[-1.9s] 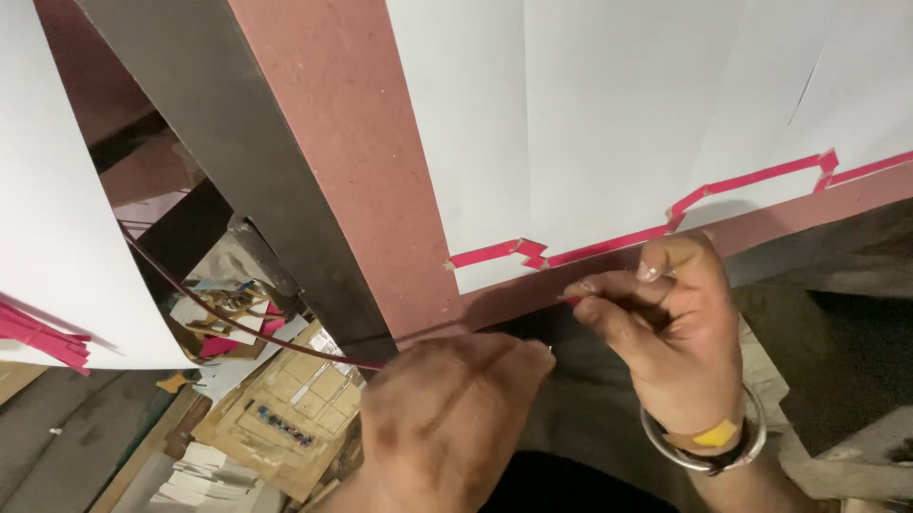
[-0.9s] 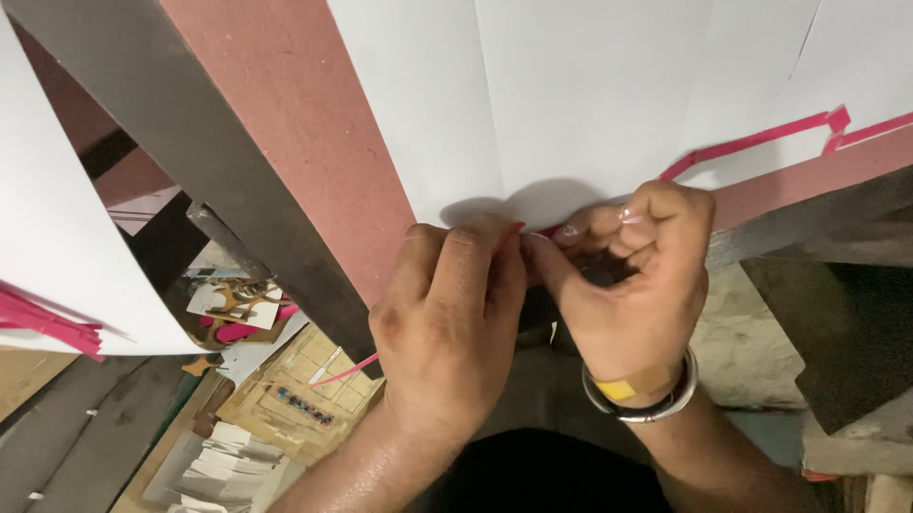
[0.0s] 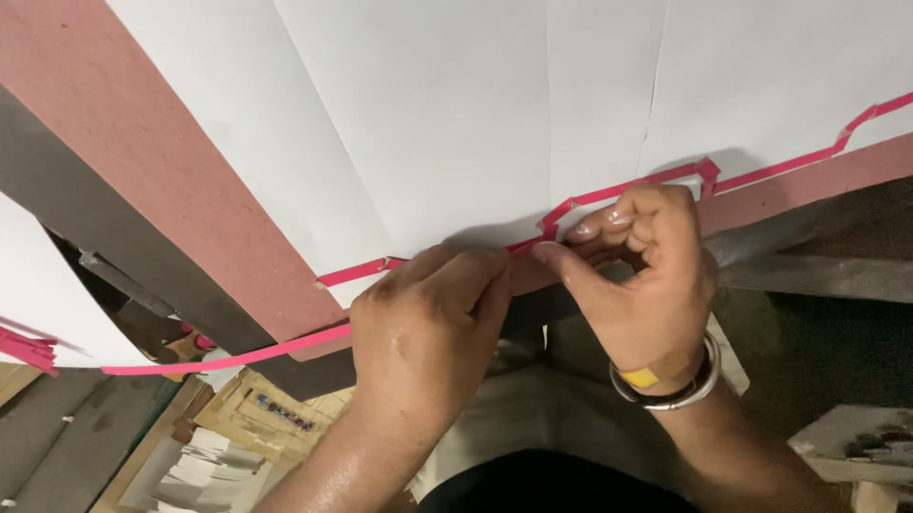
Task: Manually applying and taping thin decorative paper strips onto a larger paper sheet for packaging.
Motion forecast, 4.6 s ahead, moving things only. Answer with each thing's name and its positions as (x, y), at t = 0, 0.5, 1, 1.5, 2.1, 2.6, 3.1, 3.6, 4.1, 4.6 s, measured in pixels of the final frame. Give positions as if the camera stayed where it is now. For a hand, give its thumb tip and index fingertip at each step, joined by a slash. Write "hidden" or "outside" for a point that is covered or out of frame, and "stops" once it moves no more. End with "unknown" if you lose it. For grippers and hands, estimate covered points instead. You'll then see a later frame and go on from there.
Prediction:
thin pink paper strip: (331, 333) (250, 352) (240, 358) (288, 396) (440, 373) (579, 257) (530, 250) (540, 250) (431, 358) (589, 301)
left hand: (502, 269)/(496, 264) (414, 290)/(400, 288) (413, 288)/(389, 313) (477, 371)/(462, 345) (582, 369)/(581, 340) (572, 277)/(549, 272) (550, 237)/(528, 231) (550, 239)/(533, 231) (550, 295)/(543, 261) (580, 317)/(567, 314)
right hand: (548, 240)/(614, 213) (560, 234)/(616, 218) (443, 270)/(479, 254) (509, 322)/(536, 281) (636, 286)/(682, 253) (616, 254)/(700, 206) (595, 211)/(668, 171) (599, 205)/(681, 184) (594, 282)/(633, 234) (615, 287)/(665, 252)

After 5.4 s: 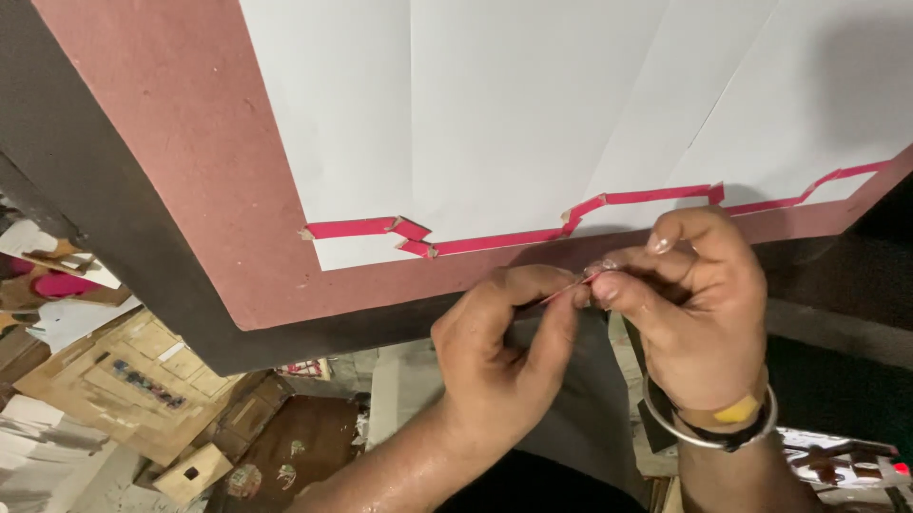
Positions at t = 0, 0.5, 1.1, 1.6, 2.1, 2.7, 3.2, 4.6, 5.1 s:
thin pink paper strip: (556, 294) (517, 281) (421, 355) (501, 343) (684, 231) (698, 170) (701, 176) (479, 282) (489, 286)
left hand: (576, 293)/(557, 289) (548, 259)/(527, 246) (580, 334)/(601, 279) (670, 363)/(697, 331) (708, 234)/(713, 195) (710, 162)/(718, 131) (712, 161)/(725, 127) (653, 215)/(657, 202) (678, 232)/(694, 184)
right hand: (610, 276)/(656, 242) (588, 218)/(652, 215) (632, 333)/(681, 281) (685, 324)/(730, 303) (699, 238)/(769, 216) (684, 192)/(775, 178) (678, 181)/(769, 170) (675, 197)/(747, 223) (682, 187)/(747, 203)

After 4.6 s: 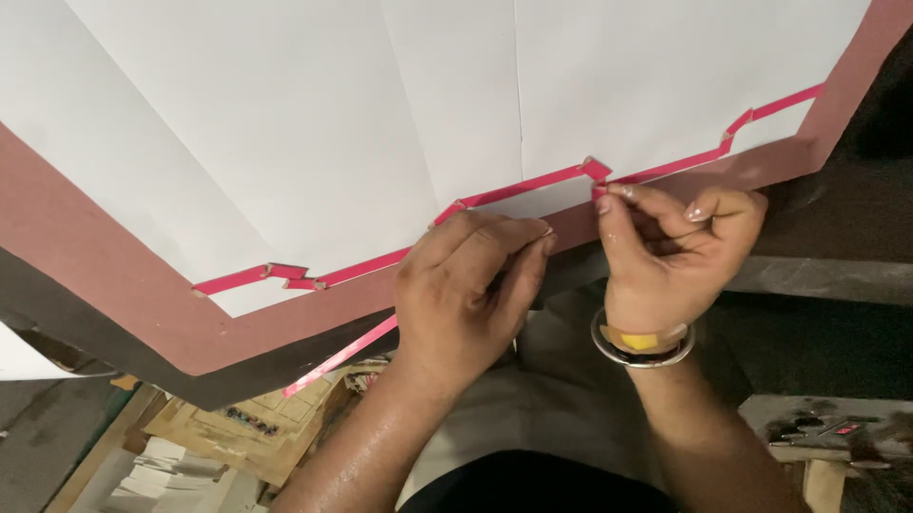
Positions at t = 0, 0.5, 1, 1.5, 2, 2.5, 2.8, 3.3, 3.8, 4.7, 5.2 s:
thin pink paper strip: (374, 336) (362, 347) (351, 290) (363, 296) (262, 333) (265, 328) (291, 315) (263, 354) (262, 333) (258, 323) (274, 330)
left hand: (542, 239)/(537, 229) (547, 260)/(541, 217) (538, 203)/(537, 205) (553, 197)/(538, 200) (450, 240)/(429, 264) (456, 231)/(432, 257) (457, 245)/(444, 264) (430, 267)/(406, 271) (421, 248)/(400, 238) (415, 254)/(403, 226) (428, 263)/(417, 242)
right hand: (608, 196)/(681, 214) (618, 183)/(684, 189) (616, 191)/(666, 181) (580, 179)/(644, 168) (577, 186)/(618, 171) (484, 209)/(516, 194) (480, 205)/(519, 189) (470, 242)/(467, 218) (503, 203)/(502, 204) (503, 233)/(494, 208) (495, 223)/(533, 173)

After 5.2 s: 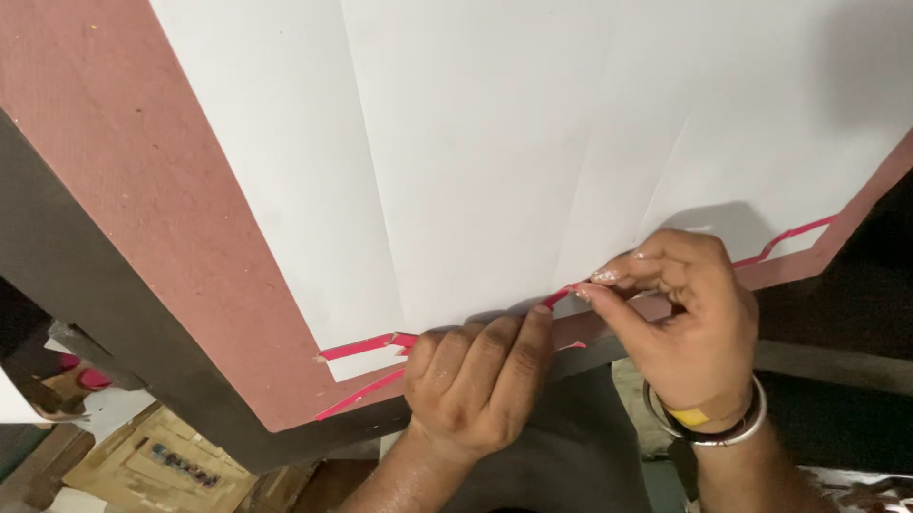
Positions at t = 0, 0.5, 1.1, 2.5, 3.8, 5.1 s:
thin pink paper strip: (388, 379) (482, 410) (579, 315) (689, 258) (760, 300) (801, 219)
left hand: (541, 321)/(538, 302) (618, 405)/(640, 372) (743, 264)/(733, 263) (689, 269)/(672, 283) (797, 299)/(797, 285) (769, 248)/(799, 224)
right hand: (588, 286)/(639, 248) (646, 400)/(669, 363) (757, 238)/(812, 230) (688, 252)/(752, 234) (792, 287)/(829, 265) (772, 230)/(838, 220)

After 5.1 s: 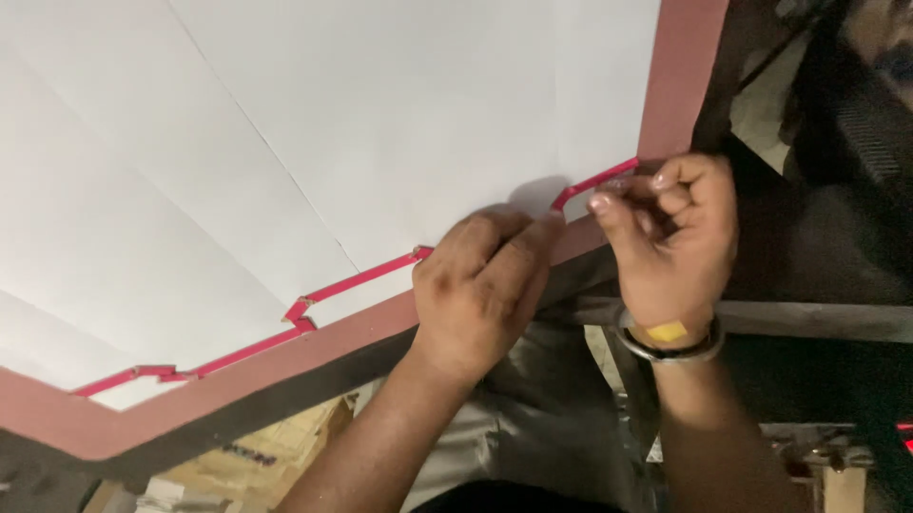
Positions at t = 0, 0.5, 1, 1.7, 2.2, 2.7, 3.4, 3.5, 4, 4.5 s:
thin pink paper strip: (559, 208) (572, 208) (583, 207) (572, 200) (568, 201) (590, 180) (623, 148) (620, 147) (622, 147) (610, 157)
left hand: (541, 240)/(547, 216) (554, 271)/(569, 247) (560, 247)/(571, 231) (544, 239)/(563, 219) (549, 231)/(562, 224) (575, 275)/(597, 230) (598, 178)/(593, 171) (597, 177)/(593, 169) (603, 176)/(593, 169) (605, 176)/(588, 185)
right hand: (601, 206)/(656, 189) (574, 259)/(612, 246) (603, 196)/(647, 194) (588, 191)/(649, 187) (584, 186)/(651, 176) (636, 251)/(675, 206) (658, 131)/(712, 127) (655, 128)/(708, 123) (651, 131)/(707, 126) (607, 155)/(685, 108)

